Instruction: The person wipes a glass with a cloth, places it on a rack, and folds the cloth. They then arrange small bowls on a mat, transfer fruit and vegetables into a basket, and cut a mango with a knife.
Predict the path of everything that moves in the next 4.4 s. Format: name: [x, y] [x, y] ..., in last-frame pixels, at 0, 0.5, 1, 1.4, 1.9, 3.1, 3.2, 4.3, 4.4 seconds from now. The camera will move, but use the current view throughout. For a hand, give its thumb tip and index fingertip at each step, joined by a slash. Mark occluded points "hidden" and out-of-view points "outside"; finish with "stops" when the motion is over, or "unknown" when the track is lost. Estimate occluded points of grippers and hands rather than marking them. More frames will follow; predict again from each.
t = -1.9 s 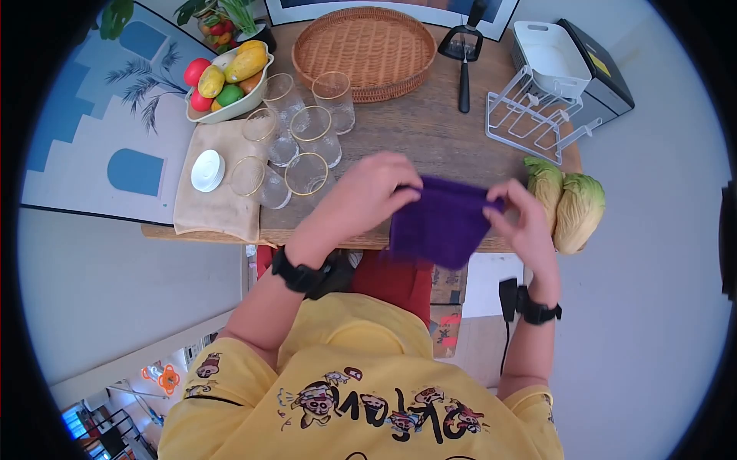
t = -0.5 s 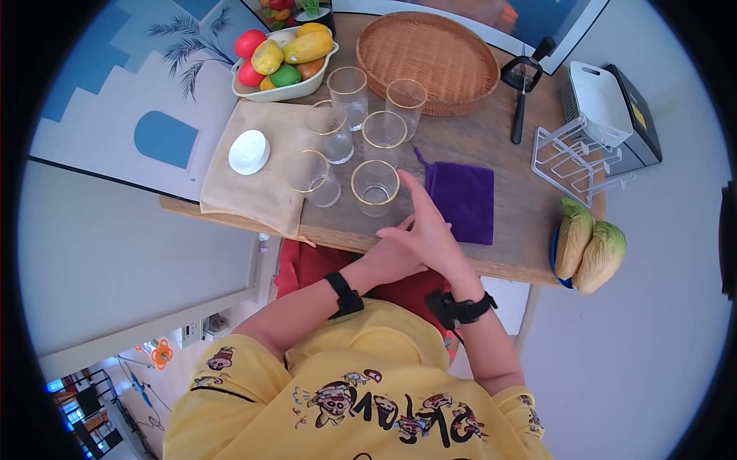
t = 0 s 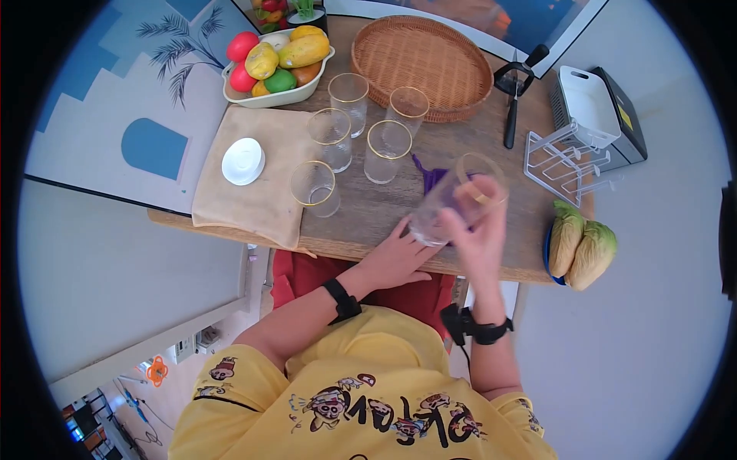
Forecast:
gold-rimmed clear glass: [456, 201] [457, 197] [474, 192] [478, 191] [453, 201] [456, 194] [450, 193] [459, 205] [469, 198]
left hand: [429, 278]/[442, 239] [431, 263]/[443, 227] [432, 262]/[446, 229] [432, 262]/[445, 233] [431, 260]/[445, 232] [432, 261]/[444, 233] [431, 259]/[443, 232] [435, 266]/[439, 229] [435, 270]/[440, 230]
right hand: [437, 214]/[469, 183] [444, 211]/[476, 175] [466, 212]/[489, 170] [466, 209]/[488, 172] [444, 222]/[471, 190] [450, 212]/[481, 181] [442, 214]/[472, 182] [454, 229]/[473, 192] [461, 218]/[484, 185]

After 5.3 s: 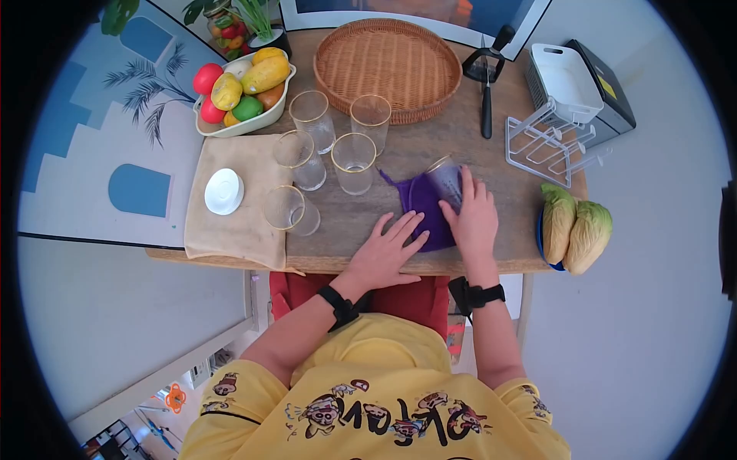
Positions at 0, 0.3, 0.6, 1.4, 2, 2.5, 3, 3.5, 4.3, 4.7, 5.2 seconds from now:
gold-rimmed clear glass: [450, 187] [430, 204] [452, 188] [452, 187] [440, 192] [429, 202] [465, 186] [458, 192] [499, 174] [619, 99] [562, 98]
right hand: [444, 202]/[464, 168] [425, 223]/[447, 186] [440, 203]/[466, 172] [441, 203]/[465, 172] [427, 210]/[453, 177] [422, 215]/[451, 182] [450, 195]/[487, 164] [438, 214]/[467, 185] [489, 207]/[520, 172] [630, 108]/[646, 101] [565, 97]/[570, 72]

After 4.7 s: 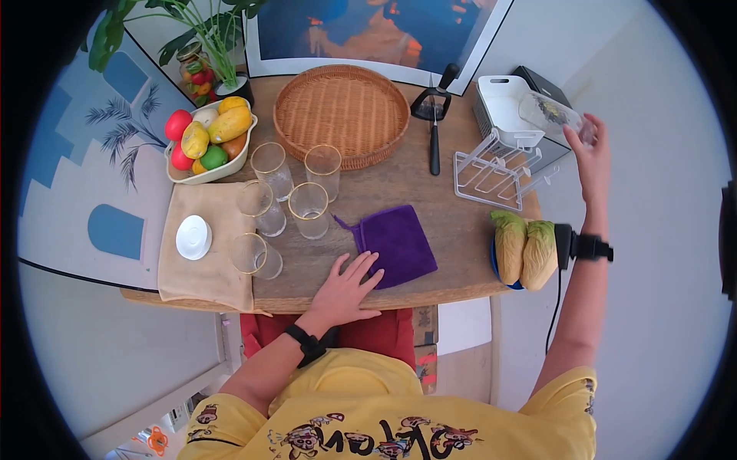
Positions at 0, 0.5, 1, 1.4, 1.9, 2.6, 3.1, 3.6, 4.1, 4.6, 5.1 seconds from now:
gold-rimmed clear glass: [557, 120] [504, 127] [483, 144] stops
gold-rimmed clear glass: [257, 256] [257, 256] [257, 256] [257, 256] [257, 256] [401, 233] [383, 240] [381, 244] [402, 226] [392, 235] [384, 245]
right hand: [567, 126]/[585, 115] [507, 126]/[512, 101] [490, 151]/[487, 122] [477, 140]/[482, 117] [264, 284]/[260, 234] [393, 247]/[417, 209] [396, 267]/[393, 227] [385, 265]/[401, 225] [401, 248]/[413, 214] [391, 251]/[408, 219] [384, 263]/[403, 227]

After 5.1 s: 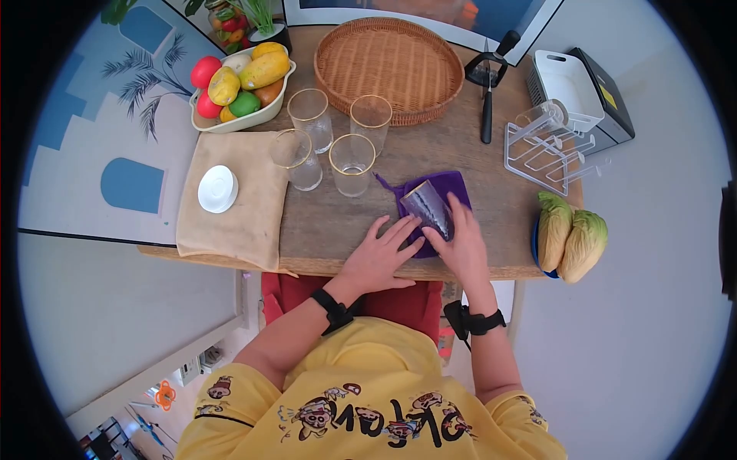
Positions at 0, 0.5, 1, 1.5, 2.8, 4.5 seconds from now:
gold-rimmed clear glass: [430, 212] [446, 199] [441, 200] [427, 208] [438, 210] [454, 203]
right hand: [427, 231]/[452, 195] [442, 218]/[465, 185] [435, 217]/[460, 188] [423, 226]/[449, 196] [436, 220]/[461, 190] [436, 220]/[467, 189]

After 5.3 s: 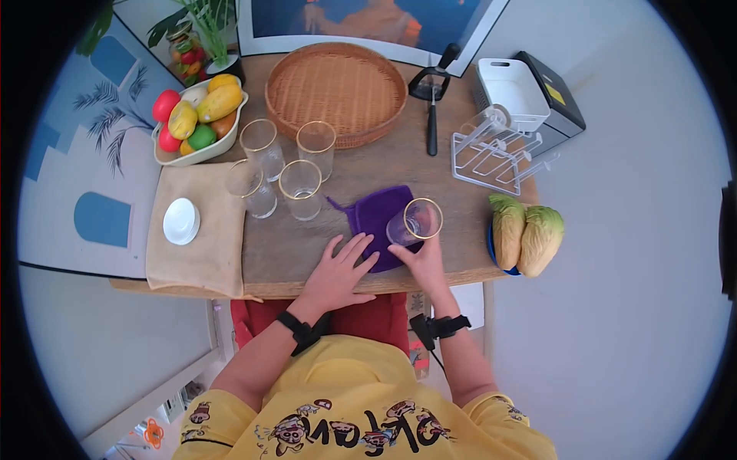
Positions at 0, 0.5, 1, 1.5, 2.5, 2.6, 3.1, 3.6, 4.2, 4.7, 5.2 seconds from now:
gold-rimmed clear glass: [413, 223] [424, 204] [576, 124] [529, 125] [501, 137] stops
gold-rimmed clear glass: [302, 190] [302, 190] [302, 190] [302, 190] [302, 190] [302, 190] [302, 192] [385, 220] [388, 215] [382, 227] [397, 207]
right hand: [392, 247]/[425, 205] [425, 237]/[456, 200] [579, 123]/[601, 113] [528, 123]/[545, 104] [430, 153]/[441, 124] [353, 203]/[364, 163] [297, 214]/[314, 175] [380, 237]/[396, 194] [397, 240]/[393, 203] [389, 254]/[400, 214] [400, 235]/[415, 198]

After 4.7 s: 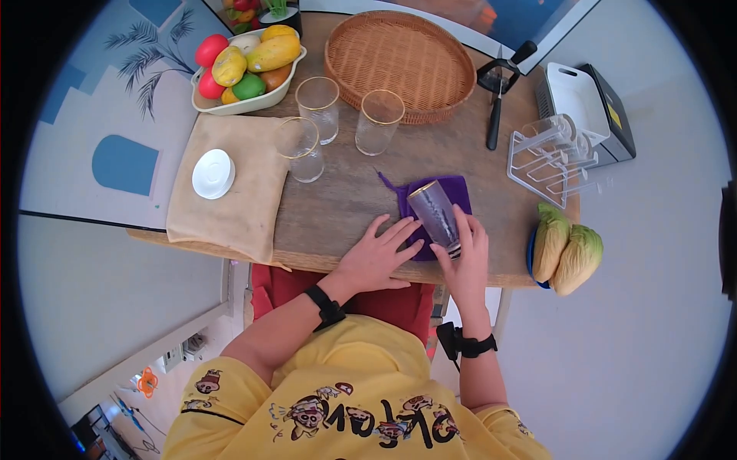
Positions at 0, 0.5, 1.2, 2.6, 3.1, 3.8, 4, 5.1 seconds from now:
gold-rimmed clear glass: [436, 216] [452, 197] [455, 198] [431, 216] [442, 214] [446, 212] [437, 212] [458, 199]
right hand: [437, 245]/[458, 206] [449, 226]/[473, 192] [449, 220]/[465, 185] [424, 236]/[451, 200] [439, 231]/[466, 194] [442, 229]/[474, 194] [429, 236]/[458, 201] [449, 217]/[475, 186]

